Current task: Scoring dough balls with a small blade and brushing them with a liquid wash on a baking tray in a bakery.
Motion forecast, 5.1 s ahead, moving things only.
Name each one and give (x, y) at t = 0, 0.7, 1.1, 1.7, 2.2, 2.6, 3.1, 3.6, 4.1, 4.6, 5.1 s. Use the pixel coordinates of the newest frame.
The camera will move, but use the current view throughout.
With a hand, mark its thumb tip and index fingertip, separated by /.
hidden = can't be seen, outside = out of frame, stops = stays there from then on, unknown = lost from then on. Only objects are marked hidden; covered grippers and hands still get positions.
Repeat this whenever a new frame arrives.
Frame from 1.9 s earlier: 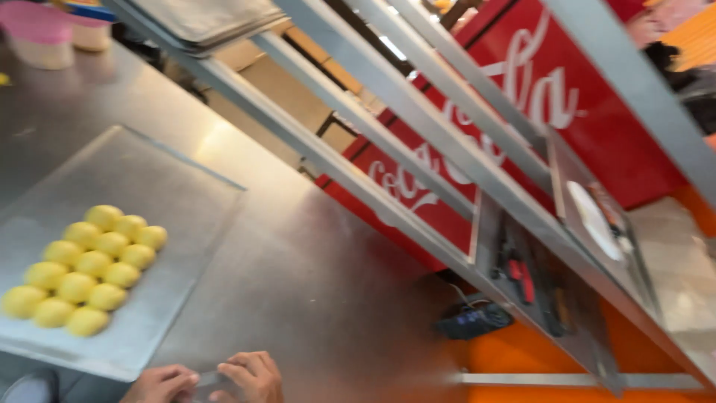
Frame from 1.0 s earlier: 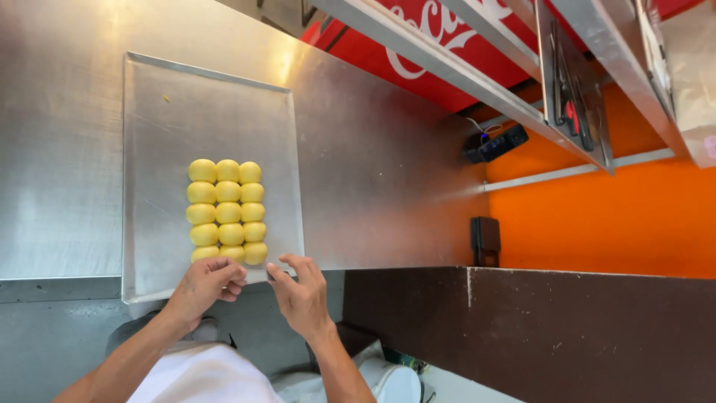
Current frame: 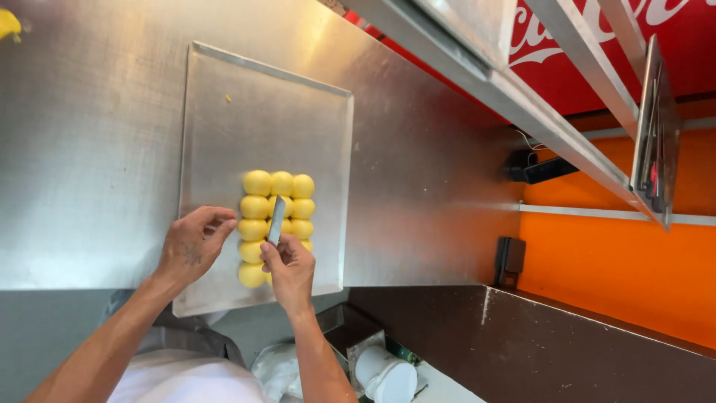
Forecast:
small metal scoring blade: (276, 222) (251, 195) (248, 182) (245, 180) (248, 175) (248, 172) (248, 172) (240, 235) (254, 295) (250, 181) (247, 190)
metal baking tray with yellow dough balls: (266, 181) (266, 181) (266, 181) (259, 169) (260, 169) (260, 168) (261, 166) (260, 165) (256, 167) (254, 184) (253, 178)
left hand: (234, 223)/(234, 221) (187, 213)/(180, 195) (181, 220)/(172, 198) (183, 207)/(186, 200) (185, 207)/(185, 200) (184, 206)/(186, 199) (185, 204)/(185, 197) (185, 203)/(181, 197) (180, 207)/(178, 200) (178, 217)/(179, 211) (173, 217)/(173, 212)
right hand: (263, 244)/(266, 239) (248, 216)/(250, 199) (247, 201)/(248, 185) (246, 199)/(248, 183) (249, 195)/(249, 179) (249, 194)/(249, 178) (249, 192)/(249, 177) (239, 259)/(241, 243) (249, 318)/(258, 299) (250, 202)/(249, 187) (249, 214)/(246, 200)

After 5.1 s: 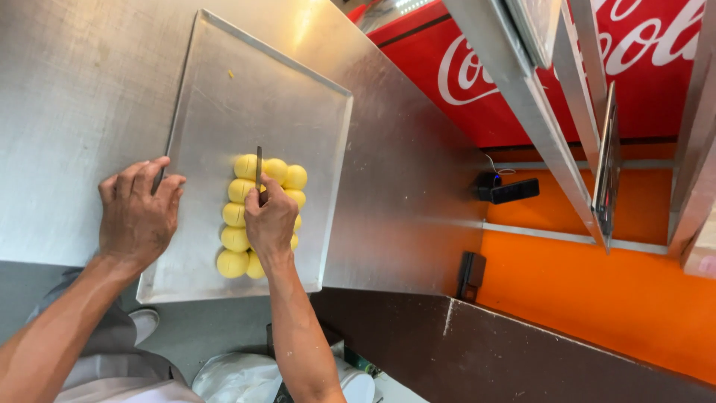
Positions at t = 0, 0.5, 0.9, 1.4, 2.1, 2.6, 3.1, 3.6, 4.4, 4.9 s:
small metal scoring blade: (258, 170) (232, 321) (272, 186) (265, 173) (253, 318) (238, 292) (236, 291) (231, 316) (239, 288) (239, 290)
metal baking tray with yellow dough balls: (254, 162) (251, 168) (256, 163) (254, 164) (249, 174) stops
right hand: (258, 194)/(256, 180) (233, 339)/(240, 317) (267, 208)/(271, 190) (263, 194)/(265, 175) (246, 345)/(254, 321) (235, 321)/(239, 297) (232, 318)/(238, 296) (229, 344)/(232, 319) (243, 311)/(241, 294) (241, 314)/(239, 295)

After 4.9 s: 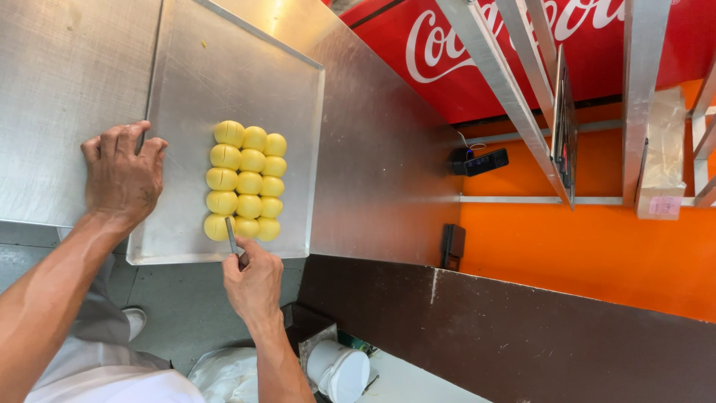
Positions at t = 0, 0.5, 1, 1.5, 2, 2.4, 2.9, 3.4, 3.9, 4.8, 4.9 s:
small metal scoring blade: (232, 237) (241, 217) (231, 212) (230, 214) (241, 191) (238, 188) (236, 191) (234, 192) (240, 172) (234, 202) (251, 209)
right hand: (236, 258)/(232, 243) (242, 240)/(243, 222) (233, 234)/(231, 217) (234, 236)/(230, 221) (242, 213)/(241, 196) (240, 207)/(239, 191) (240, 211)/(237, 194) (239, 214)/(234, 199) (241, 192)/(241, 177) (243, 220)/(235, 208) (255, 228)/(252, 212)

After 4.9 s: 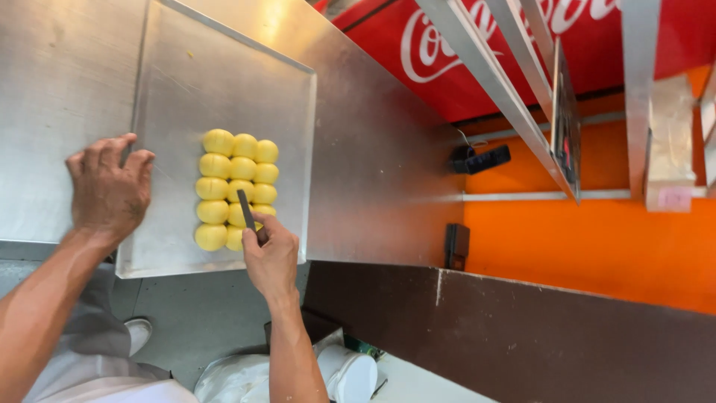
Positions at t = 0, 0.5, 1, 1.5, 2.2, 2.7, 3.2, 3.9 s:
small metal scoring blade: (246, 212) (267, 179) (245, 145) (238, 207) (251, 142) (244, 246) (254, 165) (259, 151)
left hand: (147, 165)/(146, 159) (142, 177)/(138, 163) (143, 177)/(137, 167) (139, 169)/(132, 159) stops
right hand: (251, 230)/(247, 215) (262, 201)/(266, 207) (245, 165)/(242, 156) (237, 231)/(235, 227) (250, 162)/(247, 151) (243, 267)/(240, 257) (256, 186)/(250, 176) (260, 168)/(255, 156)

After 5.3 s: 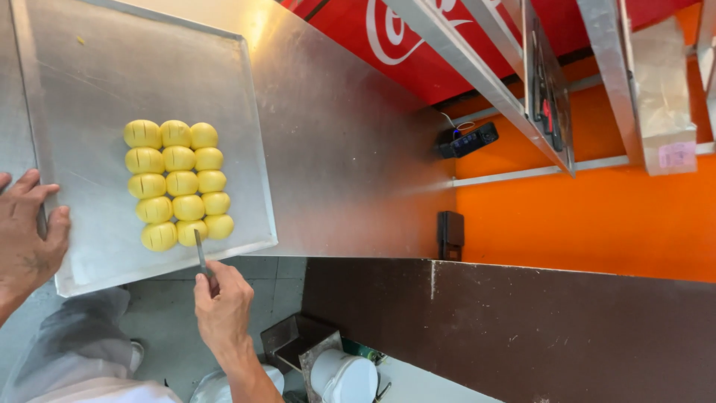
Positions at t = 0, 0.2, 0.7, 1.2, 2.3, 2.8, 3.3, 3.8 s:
small metal scoring blade: (200, 252) (199, 251) (199, 245) (203, 240) (193, 256) (219, 154) (211, 209) (231, 183)
metal baking tray with yellow dough balls: (149, 141) (150, 141) (152, 138) (156, 140) (163, 145) (164, 148) (163, 143) (154, 140)
left hand: (62, 210)/(52, 188) (61, 210)/(50, 188) (62, 203)/(53, 184) (48, 191)/(52, 175) (54, 197)/(61, 180) (58, 207)/(62, 185) (51, 195)/(57, 175) (48, 196)/(51, 176)
right hand: (203, 277)/(205, 264) (202, 275)/(203, 262) (204, 268)/(204, 256) (204, 264)/(206, 256) (196, 273)/(196, 265) (222, 173)/(219, 163) (212, 230)/(209, 224) (231, 204)/(232, 198)

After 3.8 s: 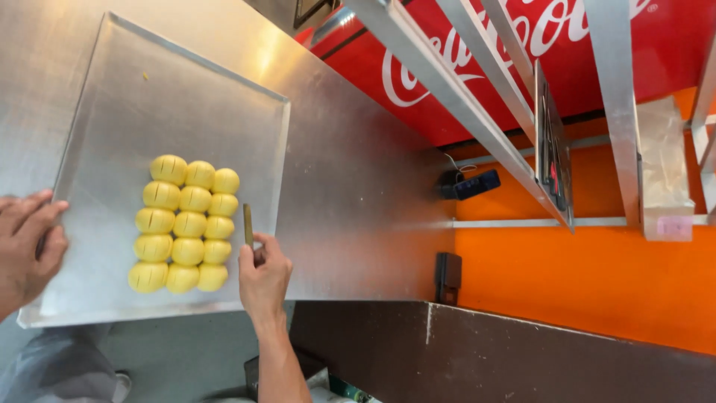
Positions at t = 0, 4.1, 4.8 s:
small metal scoring blade: (247, 226) (233, 308) (217, 319)
right hand: (246, 249)/(246, 241) (234, 330)/(232, 314) (226, 341)/(219, 329)

